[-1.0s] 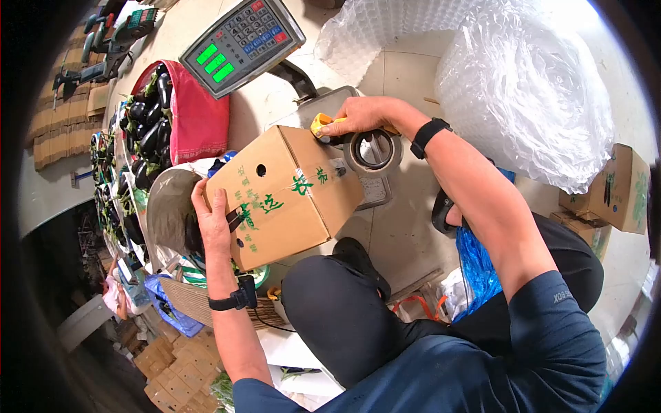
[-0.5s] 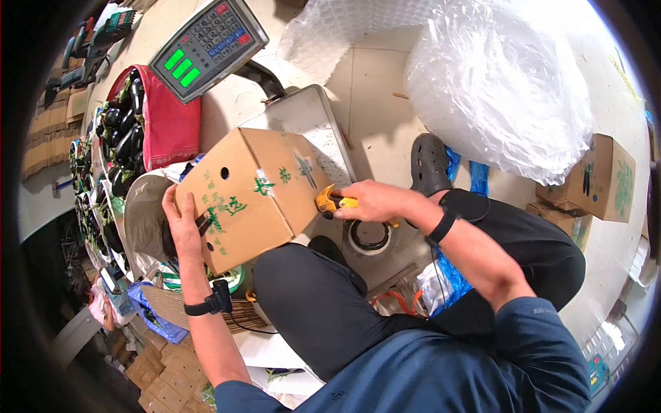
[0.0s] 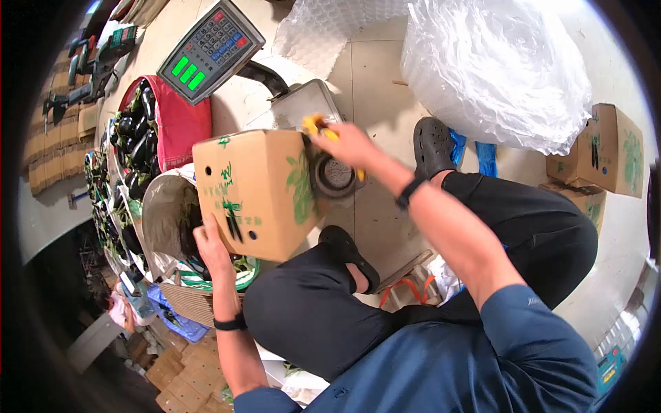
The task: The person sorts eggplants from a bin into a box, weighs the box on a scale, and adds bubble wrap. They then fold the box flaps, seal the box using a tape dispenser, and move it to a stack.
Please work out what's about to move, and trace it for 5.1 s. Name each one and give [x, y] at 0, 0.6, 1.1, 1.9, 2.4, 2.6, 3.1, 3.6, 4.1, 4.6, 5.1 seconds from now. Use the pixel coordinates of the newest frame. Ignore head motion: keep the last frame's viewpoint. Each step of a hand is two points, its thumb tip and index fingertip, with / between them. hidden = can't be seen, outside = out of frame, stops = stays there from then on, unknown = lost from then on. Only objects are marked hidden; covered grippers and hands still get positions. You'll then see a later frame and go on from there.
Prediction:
cardboard box with green print: [258, 192] [263, 194] [266, 195] [269, 189] [274, 186] [270, 179] [271, 181] [272, 179] [267, 179] stops
yellow tape dispenser with tape roll: [330, 160] [309, 137] [350, 230] [339, 146] [362, 216] [344, 151] [336, 138] [368, 220] [352, 188] [371, 150] [376, 215]
left hand: [206, 217]/[215, 226] [204, 182]/[199, 176] [203, 179]/[199, 177] [202, 176]/[213, 181] [200, 178]/[216, 185] [210, 198]/[226, 190] [202, 159]/[203, 156] [200, 161]/[203, 159] [200, 190]/[201, 195] [198, 183]/[199, 186] [198, 184]/[199, 186]
right hand: [311, 141]/[323, 137] [283, 136]/[302, 130] [344, 218]/[351, 195] [312, 145]/[330, 136] [347, 200]/[350, 181] [318, 136]/[331, 133] [307, 135]/[328, 129] [350, 209]/[356, 196] [336, 172]/[343, 152] [347, 164]/[355, 143] [363, 229]/[369, 206]

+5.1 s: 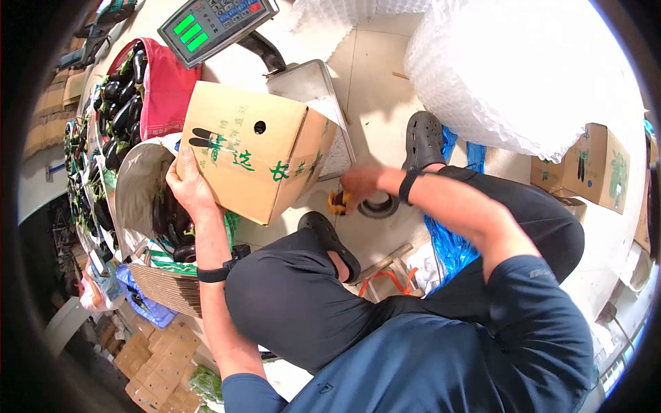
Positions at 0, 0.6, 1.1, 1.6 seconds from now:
cardboard box with green print: [256, 148] [252, 156] [242, 184] hidden
yellow tape dispenser with tape roll: [365, 202] [357, 234] stops
left hand: [183, 150]/[183, 153] [186, 162]/[181, 165] [170, 234]/[182, 211] unknown
right hand: [350, 215]/[357, 193] [336, 123]/[349, 135] [294, 114]/[308, 128] unknown

